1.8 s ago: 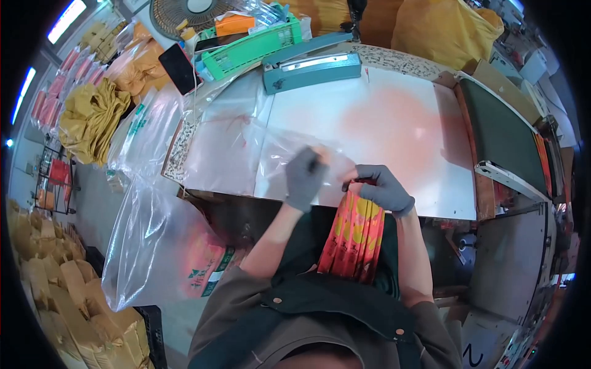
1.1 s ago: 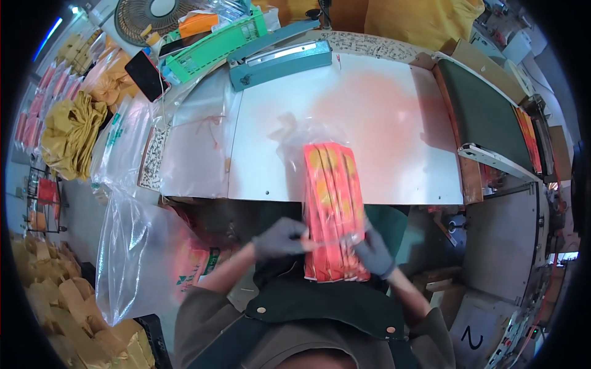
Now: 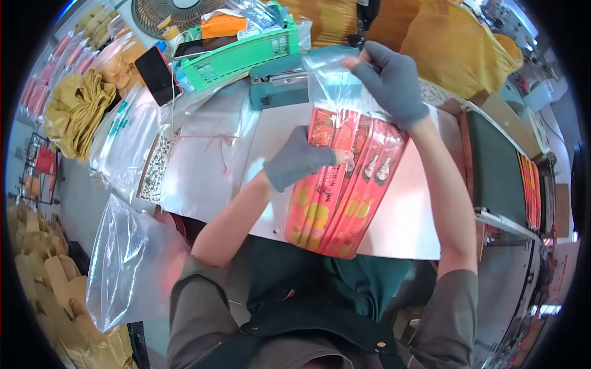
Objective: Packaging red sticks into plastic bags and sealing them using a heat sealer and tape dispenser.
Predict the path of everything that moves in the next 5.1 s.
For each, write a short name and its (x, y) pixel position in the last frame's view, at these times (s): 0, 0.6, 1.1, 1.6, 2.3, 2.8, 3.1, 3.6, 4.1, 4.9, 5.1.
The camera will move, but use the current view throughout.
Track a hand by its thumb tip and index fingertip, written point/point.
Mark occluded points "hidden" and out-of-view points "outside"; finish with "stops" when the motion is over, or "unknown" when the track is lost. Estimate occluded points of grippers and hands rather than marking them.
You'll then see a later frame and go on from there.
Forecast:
bundle of red stick packets: (342, 183) (319, 131) (315, 130) (288, 157) (281, 156) stops
small clear plastic bag: (344, 166) (318, 124) (314, 124) (290, 150) (282, 151) stops
bundle of red stick packets: (530, 192) (530, 192) (530, 192) (530, 192) (530, 192) (530, 192) (530, 192) (530, 192) (530, 192) (481, 170) (474, 171)
left hand: (347, 162)/(347, 144) (306, 100)/(308, 100) (308, 114)/(312, 111) (271, 145)/(262, 128) (377, 163)/(373, 143) (383, 162)/(378, 142) (381, 161)/(376, 141) (381, 162)/(377, 142) (382, 161)/(377, 142) (379, 156)/(370, 134) (387, 155)/(377, 132)
right hand: (346, 66)/(357, 59) (341, 51)/(350, 48) (346, 55)/(352, 50) (405, 182)/(403, 180) (407, 209)/(406, 203) (401, 209)/(399, 205) (400, 209)/(399, 204) (400, 210)/(399, 208) (403, 209)/(400, 209) (525, 185)/(533, 195) (526, 195)/(529, 202)

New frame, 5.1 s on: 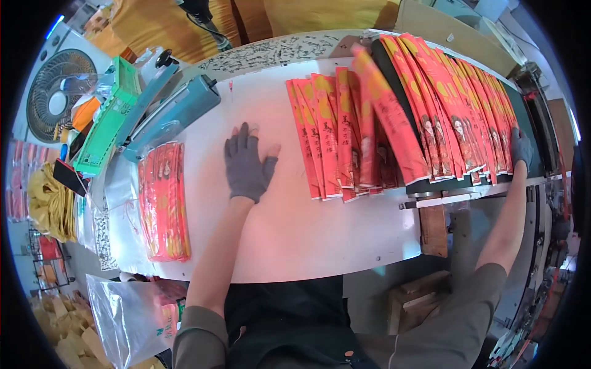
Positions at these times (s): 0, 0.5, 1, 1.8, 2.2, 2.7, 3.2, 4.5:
bundle of red stick packets: (434, 111) (347, 124) (279, 160) (172, 325) outside (158, 346) (150, 347) (152, 343)
small clear plastic bag: hidden hidden hidden hidden hidden (122, 243) (114, 249) (175, 293)
left hand: (273, 150)/(252, 128) (288, 131)/(261, 107) (280, 118)/(272, 110) (231, 325)/(200, 243) (243, 347)/(198, 282) (150, 254)/(143, 240) (120, 243)/(126, 244) (180, 314)/(176, 314)
right hand: (512, 124)/(518, 132) (395, 97)/(413, 83) (321, 113)/(355, 101) (262, 300)/(264, 253) outside/(211, 318) (200, 265)/(201, 263) (190, 262)/(189, 255) (264, 314)/(258, 282)

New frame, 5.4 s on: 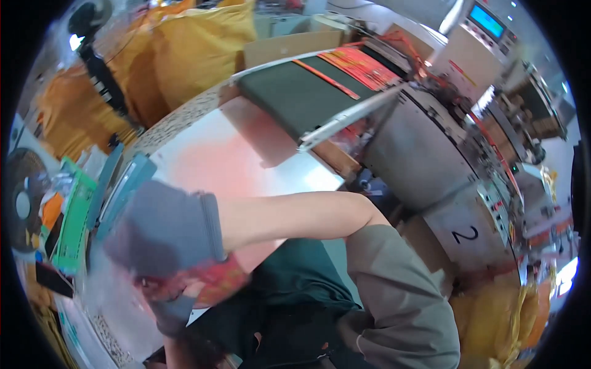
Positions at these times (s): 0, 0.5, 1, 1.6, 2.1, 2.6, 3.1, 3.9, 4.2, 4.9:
bundle of red stick packets: (199, 281) (162, 236) (148, 232) (163, 240) (171, 239) (180, 238) stops
small clear plastic bag: (180, 277) (153, 228) (156, 241) (159, 267) (192, 204) (275, 95) stops
teal heat sealer lever: (104, 184) (101, 184) (106, 194) (120, 179) stops
long red wrapper strip: hidden hidden hidden (346, 31) (360, 56) (369, 44) (366, 27) hidden hidden hidden
left hand: (185, 284)/(163, 265) (147, 221)/(150, 215) (130, 234)/(128, 231) (146, 237)/(125, 230) (348, 62)/(353, 54) (315, 49)/(310, 47) (344, 38)/(349, 36) (360, 72)/(360, 63) (361, 61)/(360, 59) (315, 56)/(317, 54)
right hand: (137, 258)/(136, 247) (108, 156)/(116, 118) (119, 169)/(123, 166) (363, 56)/(363, 54) (406, 99)/(408, 97) (397, 75)/(393, 69) (367, 46)/(363, 38) (429, 49)/(429, 49) (407, 76)/(404, 76) (370, 90)/(367, 78)

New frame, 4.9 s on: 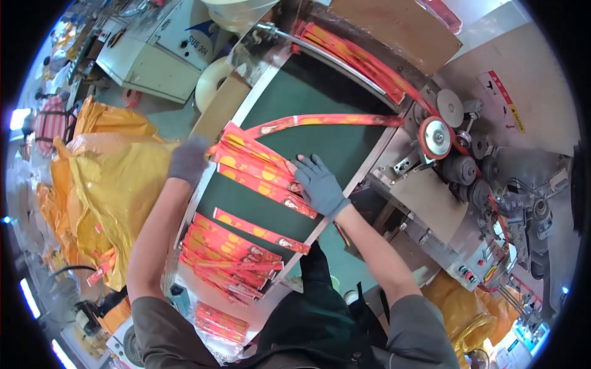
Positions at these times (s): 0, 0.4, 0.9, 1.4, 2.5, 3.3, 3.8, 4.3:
long red wrapper strip: (309, 120) (192, 180) (310, 355) (339, 268) hidden hidden hidden hidden
small bunch of red packets: hidden hidden hidden hidden hidden hidden (287, 314) (248, 325)
left hand: (204, 155)/(204, 144) (141, 237)/(139, 234) (220, 336)/(214, 329) (223, 297)/(209, 294) (229, 304)/(219, 305) (230, 305)/(220, 305) (293, 327)/(283, 316) (262, 331)/(259, 327)
right hand: (298, 186)/(289, 163) (241, 194)/(260, 140) (308, 346)/(311, 340) (343, 264)/(345, 262) (273, 221)/(275, 209) (310, 228)/(310, 220) (301, 327)/(295, 317) (273, 334)/(267, 326)

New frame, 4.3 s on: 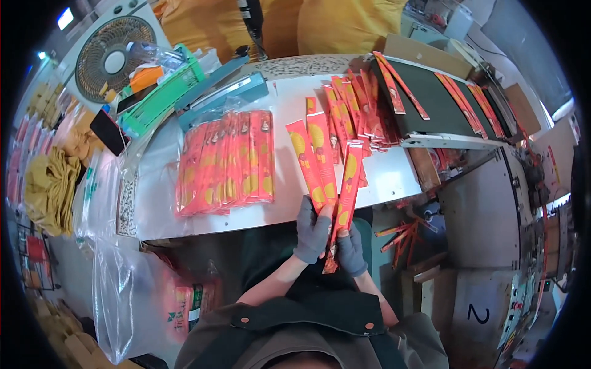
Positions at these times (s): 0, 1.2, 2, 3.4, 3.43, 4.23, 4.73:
bundle of red stick packets: (356, 115) (356, 115) (356, 115) (324, 225) (322, 230) (327, 179) (277, 250)
left hand: (328, 207)/(323, 202) (314, 111)/(297, 89) (453, 110)/(440, 93) (319, 229)/(316, 209) (321, 235)/(319, 214) (332, 211)/(306, 150) (180, 208)/(177, 199)
right hand: (341, 228)/(329, 218) (430, 179)/(430, 176) (431, 174)/(436, 170) (333, 233)/(345, 194) (332, 238)/(343, 198) (323, 210)/(350, 139) (268, 202)/(266, 202)

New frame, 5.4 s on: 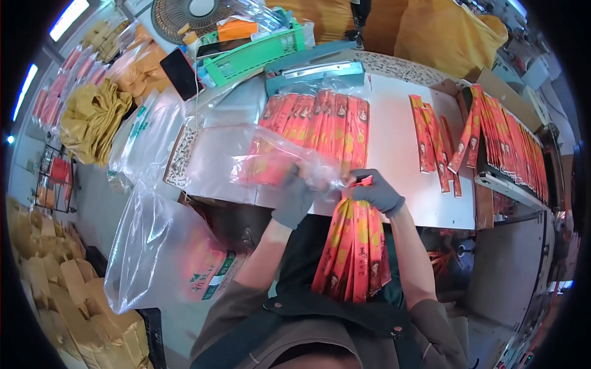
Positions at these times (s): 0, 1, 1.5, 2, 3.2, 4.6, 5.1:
bundle of red stick packets: (271, 134) (271, 134) (271, 134) (271, 134) (271, 134) (271, 134) (281, 144)
small clear plastic bag: (272, 129) (272, 129) (272, 129) (272, 129) (272, 129) (272, 129) (283, 138)
bundle of red stick packets: (331, 132) (331, 132) (331, 132) (331, 132) (341, 166) (180, 257) hidden
small clear plastic bag: (331, 126) (331, 126) (331, 126) (331, 126) (341, 162) (179, 258) hidden
bundle of red stick packets: (352, 244) (425, 174) (446, 191) (340, 134) (351, 137) (177, 257) hidden
small clear plastic bag: (286, 161) (419, 177) (439, 193) (339, 126) (350, 131) (181, 255) hidden
large clear plastic sack: (162, 251) (162, 251) (162, 251) (162, 251) (162, 251) (151, 263) (155, 242)
left hand: (305, 171)/(307, 168) (402, 140)/(393, 144) (437, 170)/(451, 148) (336, 110)/(338, 107) (342, 124)/(314, 110) (126, 309)/(114, 296) (285, 189)/(272, 149)
right hand: (346, 195)/(346, 192) (463, 208)/(460, 198) (443, 174)/(450, 149) (337, 44)/(356, 21) (367, 128)/(368, 116) (179, 271)/(176, 268) (328, 113)/(327, 95)

